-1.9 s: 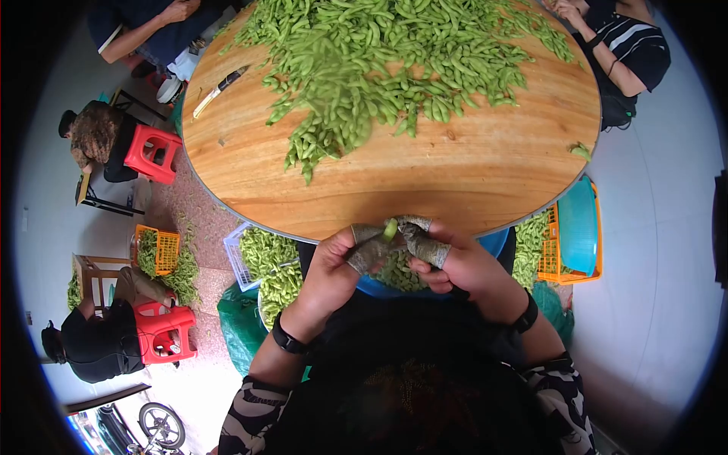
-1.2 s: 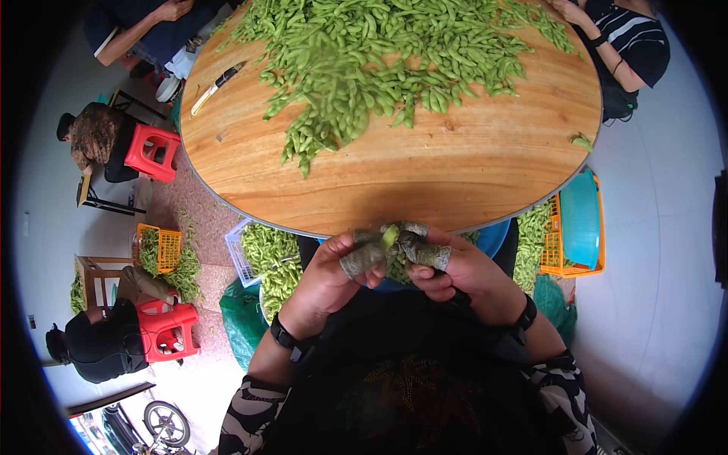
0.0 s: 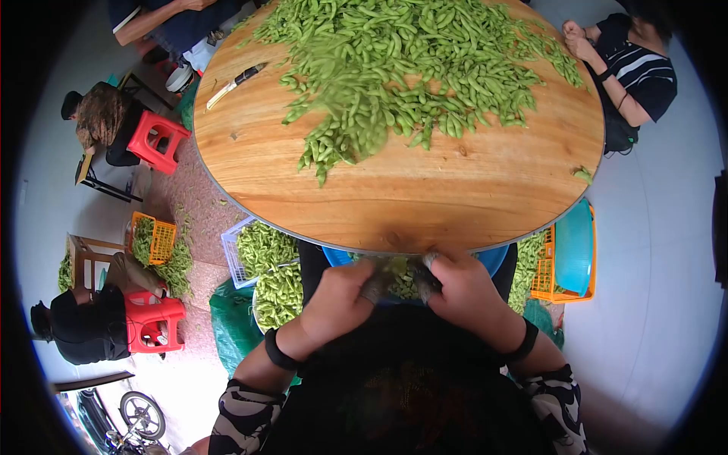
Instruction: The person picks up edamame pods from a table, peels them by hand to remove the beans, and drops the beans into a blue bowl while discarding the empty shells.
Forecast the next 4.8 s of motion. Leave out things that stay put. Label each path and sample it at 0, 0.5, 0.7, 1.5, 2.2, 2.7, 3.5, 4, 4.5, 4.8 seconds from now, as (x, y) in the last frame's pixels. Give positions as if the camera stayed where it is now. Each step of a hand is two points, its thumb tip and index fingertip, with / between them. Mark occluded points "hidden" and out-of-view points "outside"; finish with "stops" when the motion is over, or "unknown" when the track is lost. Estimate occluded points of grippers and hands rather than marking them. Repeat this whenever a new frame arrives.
small black-handled knife: (425, 273) (418, 256) (421, 253) (411, 276) (405, 178) (425, 230) (424, 248) (421, 255) (429, 257) (453, 254)
green edamame pod: (395, 266) (396, 275) (414, 294) (354, 272) hidden hidden hidden hidden hidden hidden
green edamame pod: hidden hidden hidden hidden (387, 154) (402, 219) (399, 235) (402, 246) (407, 249) (406, 256)
left hand: (387, 284)/(382, 281) (404, 298)/(409, 290) (402, 285)/(403, 292) (336, 277)/(338, 274) (350, 233)/(345, 217) (401, 242)/(407, 238) (391, 254)/(402, 255) (392, 268)/(395, 274) (400, 271)/(402, 265) (392, 279)/(396, 278)
right hand: (427, 286)/(425, 263) (412, 278)/(407, 277) (414, 278)/(408, 269) (399, 286)/(402, 268) (402, 193)/(409, 176) (423, 249)/(408, 231) (422, 276)/(403, 249) (418, 262)/(405, 260) (428, 276)/(410, 255) (436, 258)/(442, 240)

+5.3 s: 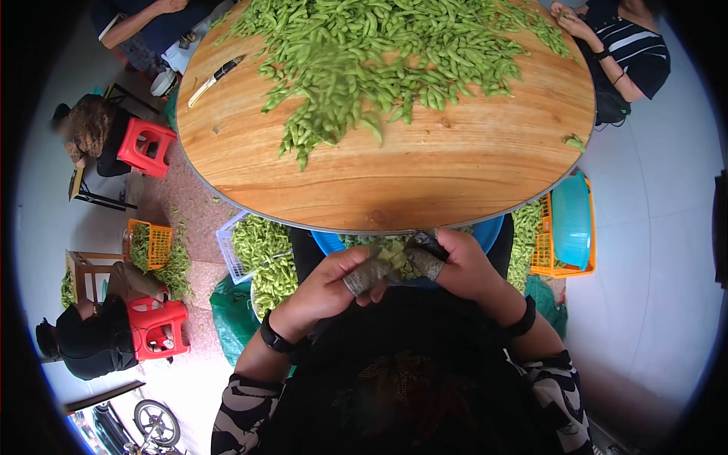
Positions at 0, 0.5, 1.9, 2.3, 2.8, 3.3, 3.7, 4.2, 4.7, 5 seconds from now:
small black-handled knife: (430, 243) (419, 245) (404, 243) (407, 248) (411, 236) (383, 146) (397, 204) (400, 217) (398, 232) (404, 226)
green edamame pod: (392, 254) (389, 259) (394, 263) (392, 283) (320, 264) hidden hidden hidden hidden hidden
green edamame pod: (372, 129) (372, 129) (372, 129) (372, 129) (372, 129) (358, 145) (357, 188) (373, 213) (376, 232) (378, 221)
left hand: (380, 269)/(391, 276) (379, 271)/(386, 279) (372, 267)/(386, 255) (377, 269)/(382, 263) (305, 255)/(309, 254) (318, 217)/(314, 206) (360, 210)/(368, 193) (352, 231)/(364, 219) (377, 248)/(373, 236) (367, 242)/(362, 227)
right hand: (411, 259)/(407, 250) (402, 265)/(400, 246) (413, 257)/(416, 240) (401, 262)/(399, 241) (398, 251)/(400, 234) (368, 160)/(385, 142) (388, 223)/(380, 189) (394, 232)/(375, 201) (397, 250)/(378, 241) (404, 248)/(384, 218)

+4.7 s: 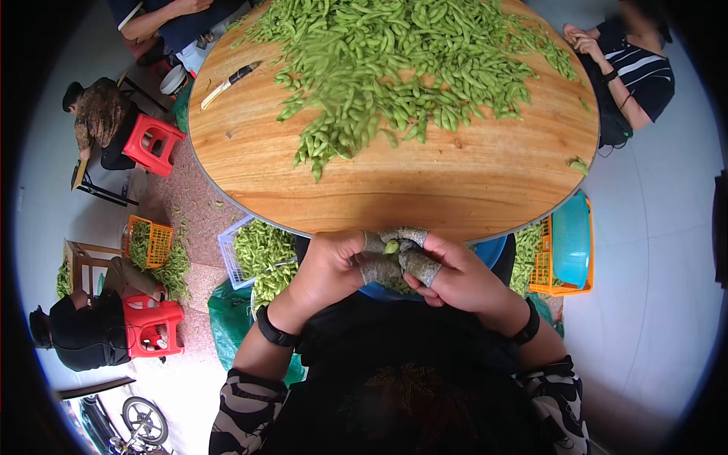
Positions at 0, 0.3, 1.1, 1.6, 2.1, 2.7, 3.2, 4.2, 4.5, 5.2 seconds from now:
small black-handled knife: (412, 248) (417, 242) (430, 230) (425, 237) (431, 232) (430, 223) (430, 225) (386, 143) (414, 194) (410, 225)
green edamame pod: (391, 247) (393, 236) (398, 251) (391, 236) (396, 257) (405, 235) (399, 224) hidden hidden hidden
left hand: (391, 262)/(387, 250) (379, 256)/(375, 242) (394, 266)/(403, 270) (379, 263)/(389, 247) (388, 265)/(403, 249) (394, 239)/(398, 242) (383, 239)/(385, 243) (250, 232)/(236, 233) (384, 240)/(382, 218) (377, 234)/(379, 227)
right hand: (410, 265)/(392, 255) (417, 263)/(398, 233) (413, 253)/(405, 241) (417, 251)/(422, 233) (416, 252)/(411, 253) (415, 234)/(413, 231) (418, 222)/(420, 205) (387, 153)/(393, 140) (393, 218)/(391, 208) (410, 249)/(390, 216)

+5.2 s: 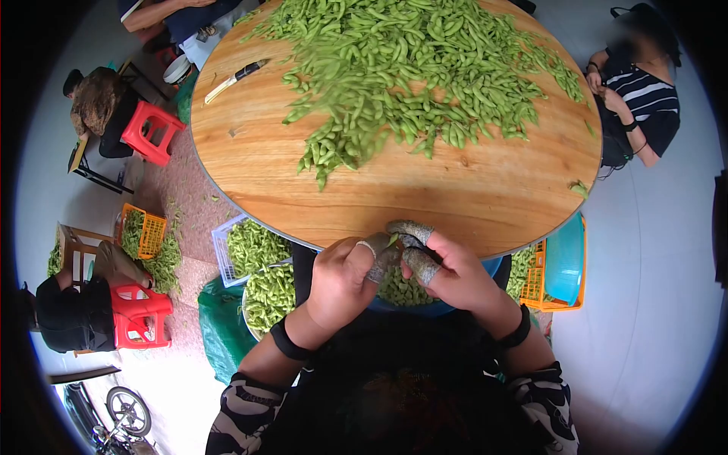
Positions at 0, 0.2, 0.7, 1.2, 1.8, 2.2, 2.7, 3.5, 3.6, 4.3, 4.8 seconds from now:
small black-handled knife: (415, 243) (413, 254) (422, 257) (429, 263) (428, 247) (436, 241) (432, 263) (354, 144) (353, 136) (460, 193) (445, 243)
green edamame pod: (394, 239) (396, 251) (403, 254) (400, 267) (396, 260) (402, 258) hidden hidden hidden hidden hidden
green edamame pod: hidden hidden hidden hidden hidden hidden hidden hidden hidden (415, 174) (418, 216)
left hand: (382, 251)/(384, 244) (384, 263)/(387, 257) (387, 262)/(390, 252) (387, 280)/(396, 276) (381, 269)/(384, 251) (392, 272)/(394, 265) (397, 268)/(400, 266) (277, 270)/(271, 244) (354, 356)/(370, 332) (524, 390)/(545, 374) (421, 240)/(431, 216)
right hand: (413, 267)/(395, 233) (414, 269)/(393, 246) (420, 276)/(405, 257) (427, 279)/(432, 259) (412, 257)/(410, 263) (413, 258)/(412, 245) (413, 274)/(417, 256) (356, 151)/(359, 140) (359, 143)/(359, 132) (437, 181)/(437, 172) (437, 235)/(427, 235)

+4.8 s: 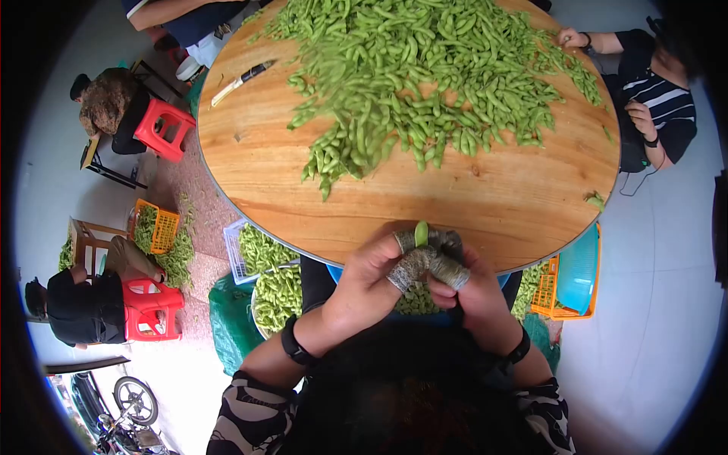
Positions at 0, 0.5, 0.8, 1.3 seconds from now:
small black-handled knife: (448, 264) (448, 261) (467, 252) (450, 263)
green edamame pod: (421, 235) (420, 251) (425, 254) (393, 223)
left hand: (422, 262)/(433, 237) (408, 267)/(420, 261) (399, 262)/(417, 253) (394, 250)/(406, 240)
right hand: (439, 255)/(430, 255) (437, 283)/(429, 256) (443, 260)/(441, 246) (435, 274)/(438, 241)

